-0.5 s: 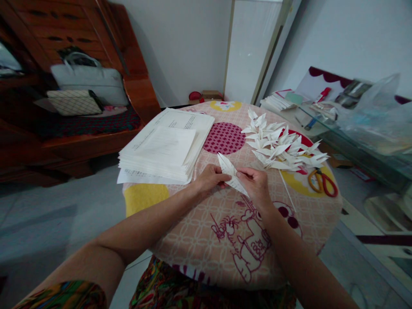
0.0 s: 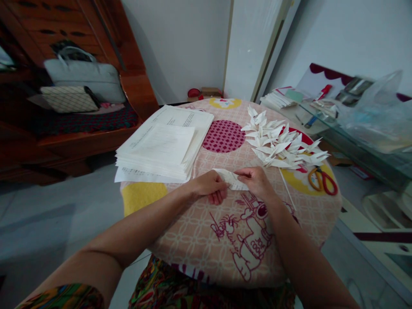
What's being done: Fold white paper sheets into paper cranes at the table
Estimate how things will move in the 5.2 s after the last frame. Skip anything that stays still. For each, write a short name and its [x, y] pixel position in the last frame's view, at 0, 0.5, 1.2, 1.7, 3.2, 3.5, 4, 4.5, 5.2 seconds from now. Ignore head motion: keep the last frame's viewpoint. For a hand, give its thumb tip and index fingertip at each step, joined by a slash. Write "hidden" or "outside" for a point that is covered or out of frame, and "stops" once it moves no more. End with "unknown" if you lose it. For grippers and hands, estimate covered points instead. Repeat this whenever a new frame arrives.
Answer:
left hand: [233, 188]/[225, 199] [226, 184]/[234, 187] [228, 187]/[232, 188] [230, 189]/[232, 188] [227, 183]/[228, 182] [227, 183]/[231, 182] [227, 186]/[230, 187] [227, 181]/[227, 184] [226, 179]/[225, 184]
right hand: [237, 178]/[230, 175] [236, 177]/[232, 179] [235, 189]/[235, 193] [237, 187]/[235, 194] [239, 184]/[239, 189] [240, 184]/[239, 189] [239, 186]/[238, 192] [237, 185]/[237, 191] [238, 183]/[237, 188]

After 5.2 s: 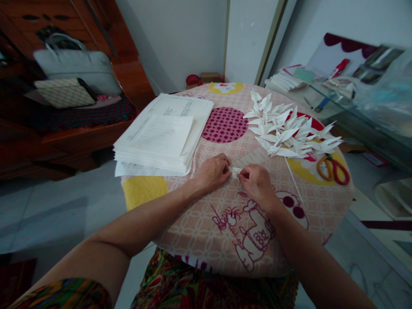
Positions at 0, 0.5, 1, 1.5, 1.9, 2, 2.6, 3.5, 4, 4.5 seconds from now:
partly folded white paper crane: [236, 172] [236, 172] [238, 172] [243, 174] [235, 172] [234, 173] [229, 170] [238, 171] [247, 159] [239, 165]
left hand: [228, 171]/[227, 175] [227, 171]/[226, 174] [229, 176]/[235, 180] [231, 176]/[234, 179] [227, 173]/[233, 177] [227, 172]/[233, 174] [216, 166]/[229, 162] [233, 171]/[234, 168] [236, 146]/[232, 135] [243, 158]/[231, 166]
right hand: [241, 174]/[240, 179] [240, 175]/[240, 178] [241, 175]/[240, 178] [257, 177]/[255, 179] [237, 176]/[236, 177] [236, 175]/[237, 176] [237, 176]/[237, 176] [242, 169]/[241, 164] [246, 161]/[244, 166] [236, 165]/[236, 172]

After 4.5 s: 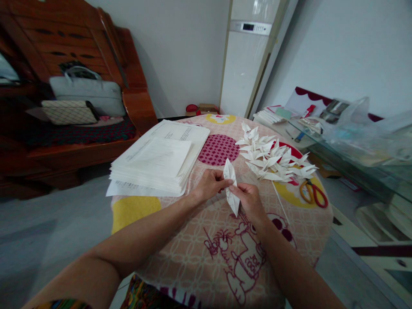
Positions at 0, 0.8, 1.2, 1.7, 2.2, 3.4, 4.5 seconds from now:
partly folded white paper crane: [232, 187] [226, 192] [225, 193] [224, 193] [230, 185] [239, 183] [238, 179]
left hand: [235, 181]/[225, 188] [230, 173]/[221, 178] [220, 160]/[221, 169] [220, 160]/[217, 173] [234, 177]/[223, 185] [239, 190]/[230, 195] [231, 179]/[228, 177]
right hand: [229, 187]/[229, 194] [224, 193]/[227, 202] [223, 194]/[225, 202] [222, 194]/[224, 202] [228, 187]/[228, 192] [237, 181]/[236, 182] [235, 179]/[235, 186]

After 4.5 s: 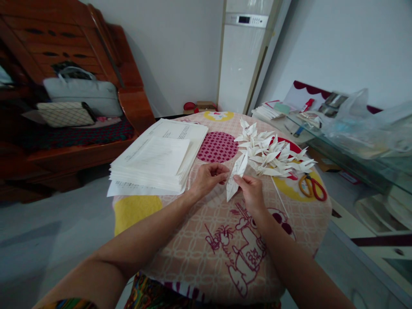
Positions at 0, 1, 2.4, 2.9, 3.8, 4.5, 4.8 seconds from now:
left hand: [231, 176]/[228, 174] [232, 178]/[228, 174] [231, 176]/[224, 175] [233, 177]/[226, 177] [231, 181]/[226, 178] [236, 184]/[230, 179] [232, 177]/[225, 177]
right hand: [234, 176]/[234, 183] [232, 178]/[236, 191] [235, 178]/[231, 187] [235, 179]/[229, 185] stops

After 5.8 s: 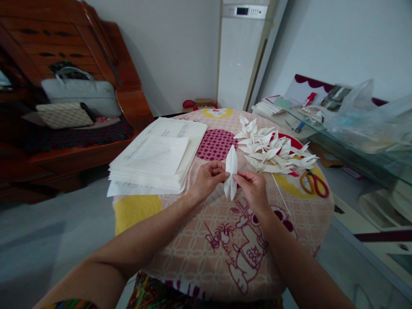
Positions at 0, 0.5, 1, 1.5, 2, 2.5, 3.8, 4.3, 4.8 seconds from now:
partly folded white paper crane: [231, 173] [229, 176] [229, 180] [231, 189] [231, 194] [232, 196] [230, 187] [237, 183] [235, 174]
left hand: [233, 174]/[226, 172] [235, 176]/[229, 178] [234, 178]/[226, 183] [237, 187]/[223, 190] [237, 193]/[224, 195] [239, 196]/[225, 195] [235, 187]/[226, 189] [235, 188]/[228, 192] [228, 174]/[226, 174]
right hand: [233, 176]/[232, 176] [231, 178]/[232, 180] [231, 180]/[233, 183] [233, 179]/[231, 179] [236, 177]/[236, 181] [234, 178]/[237, 181] [230, 181]/[231, 185] [236, 175]/[238, 181] [238, 175]/[239, 175]

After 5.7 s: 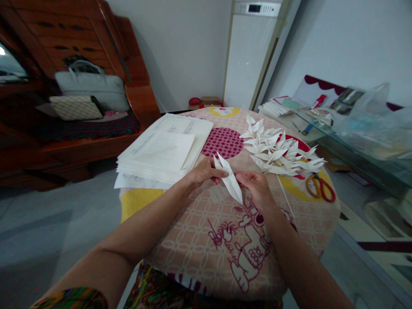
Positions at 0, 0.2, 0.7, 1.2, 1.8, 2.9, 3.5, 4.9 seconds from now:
partly folded white paper crane: [230, 179] [233, 185] [234, 184] [234, 184] [234, 185] [237, 186] [235, 192] [234, 191]
left hand: [230, 175]/[225, 175] [235, 182]/[229, 183] [234, 174]/[231, 174] [233, 172]/[230, 172] [234, 171]/[226, 172] [231, 162]/[231, 168] [230, 168]/[227, 169] [231, 167]/[226, 172]
right hand: [237, 176]/[236, 177] [231, 186]/[232, 184] [231, 184]/[233, 186] [232, 185]/[231, 184] [231, 187]/[230, 184] [234, 185]/[232, 184] [231, 189]/[229, 187] [229, 188]/[228, 187]

